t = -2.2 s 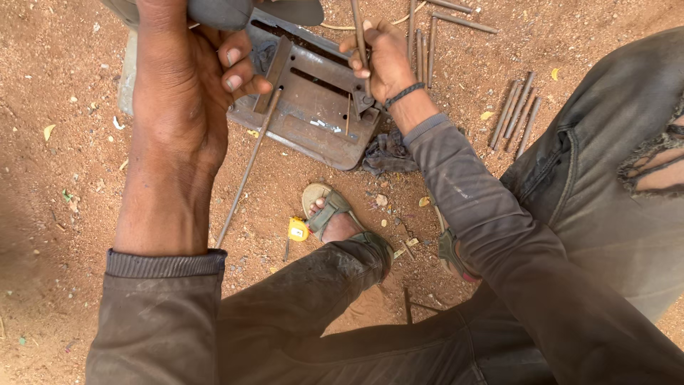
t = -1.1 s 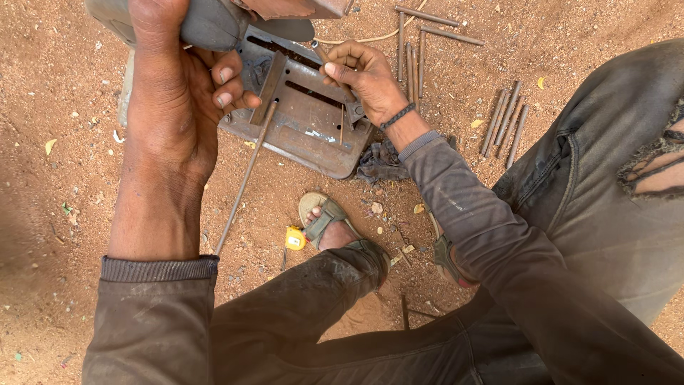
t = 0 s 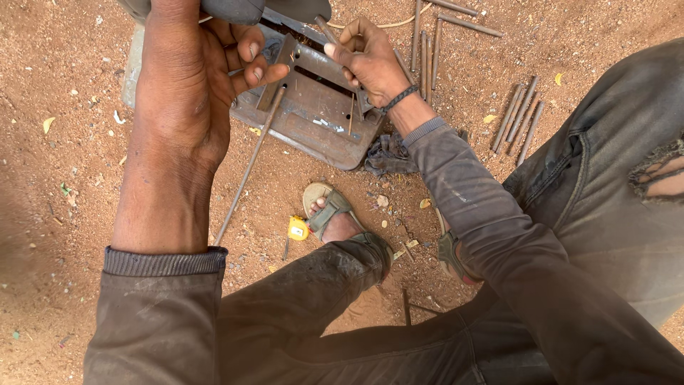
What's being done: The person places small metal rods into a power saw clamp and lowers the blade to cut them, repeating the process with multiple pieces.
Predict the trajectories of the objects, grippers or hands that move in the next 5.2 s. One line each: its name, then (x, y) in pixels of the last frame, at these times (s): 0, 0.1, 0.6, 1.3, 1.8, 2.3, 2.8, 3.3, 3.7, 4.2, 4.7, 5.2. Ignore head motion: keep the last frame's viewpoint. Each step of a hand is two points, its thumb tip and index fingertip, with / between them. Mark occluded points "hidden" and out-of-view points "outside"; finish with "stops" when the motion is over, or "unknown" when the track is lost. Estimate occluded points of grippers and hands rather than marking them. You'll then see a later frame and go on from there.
short rusty metal rod: (336, 45) (338, 46) (341, 54) outside (395, 26) (347, 53) (344, 56) (349, 62) (349, 66) (343, 56) (351, 44) (350, 45)
left hand: outside/(242, 22) outside/(241, 27) outside/(234, 26) outside/(229, 30) outside/(223, 48) outside/(217, 50) outside/(243, 38) outside/(240, 34) (220, 0)/(239, 38) outside/(221, 54) (231, 1)/(254, 43) (232, 5)/(246, 43)
right hand: (330, 47)/(343, 40) (332, 49)/(344, 44) (341, 37)/(334, 50) outside (389, 39)/(385, 28) (343, 63)/(344, 57) (343, 55)/(337, 57) (338, 57)/(340, 60) (346, 48)/(335, 66) (336, 57)/(340, 62) (350, 52)/(355, 47) (354, 48)/(354, 49)

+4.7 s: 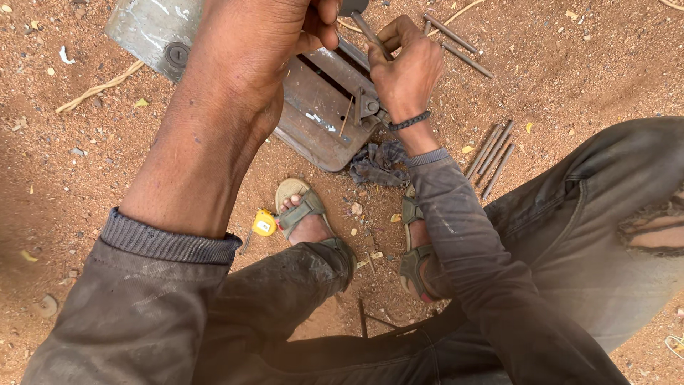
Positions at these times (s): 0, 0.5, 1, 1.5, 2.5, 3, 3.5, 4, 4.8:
short rusty metal rod: (374, 41) (373, 42) (367, 54) (371, 61) (442, 105) stops
short rusty metal rod: hidden hidden hidden hidden hidden (482, 146) (415, 87) (343, 52) (350, 55)
left hand: outside/(330, 7) outside/(320, 5) outside/(320, 14) outside/(308, 7) outside outside outside outside outside/(325, 19)
right hand: (376, 48)/(383, 45) (380, 45)/(380, 46) (372, 40)/(361, 54) (360, 40)/(363, 47) (476, 149)/(482, 162) (465, 150)/(471, 158) (414, 83)/(421, 75) (340, 62)/(343, 61) (347, 51)/(343, 58)

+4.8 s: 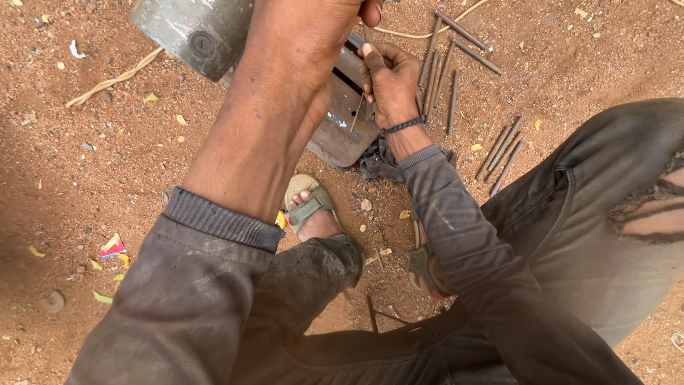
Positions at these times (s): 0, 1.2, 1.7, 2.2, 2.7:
right hand: (366, 48)/(361, 54) (374, 43)/(360, 51) (380, 39)/(366, 41) (385, 44)/(361, 42) (359, 50)/(351, 49)

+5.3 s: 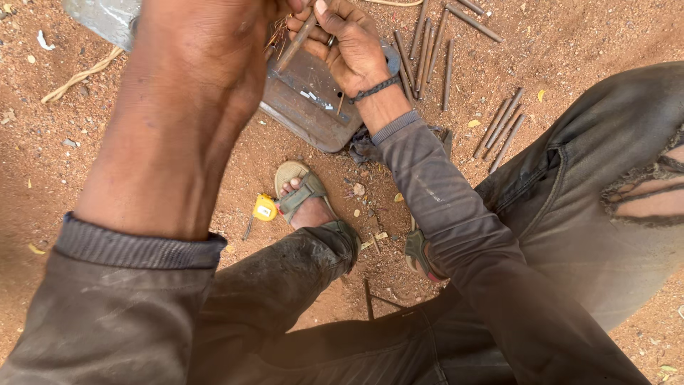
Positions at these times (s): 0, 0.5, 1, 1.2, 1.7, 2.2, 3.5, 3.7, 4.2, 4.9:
short rusty metal rod: (298, 38) (296, 40) (297, 36) (305, 25) (308, 22) (308, 23) (361, 1) (353, 2) (350, 12) (352, 32)
right hand: (322, 5)/(309, 7) (320, 7)/(308, 9) (320, 4)/(307, 5) (327, 0)/outside (324, 1)/outside (322, 3)/outside (354, 4)/(363, 3) (351, 6)/(358, 2) outside/(355, 2) (353, 3)/(341, 17)

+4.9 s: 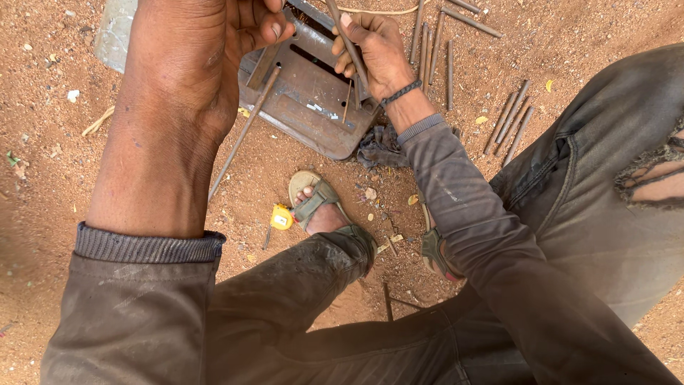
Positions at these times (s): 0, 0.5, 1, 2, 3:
short rusty metal rod: (348, 45) (359, 54) (374, 21) hidden hidden
short rusty metal rod: (498, 123) (498, 123) (498, 123) (490, 120) (454, 58)
right hand: (347, 19)/(337, 32) (363, 26)/(345, 33) (370, 34)/(371, 16) (484, 123)/(500, 131) (451, 73)/(448, 69)

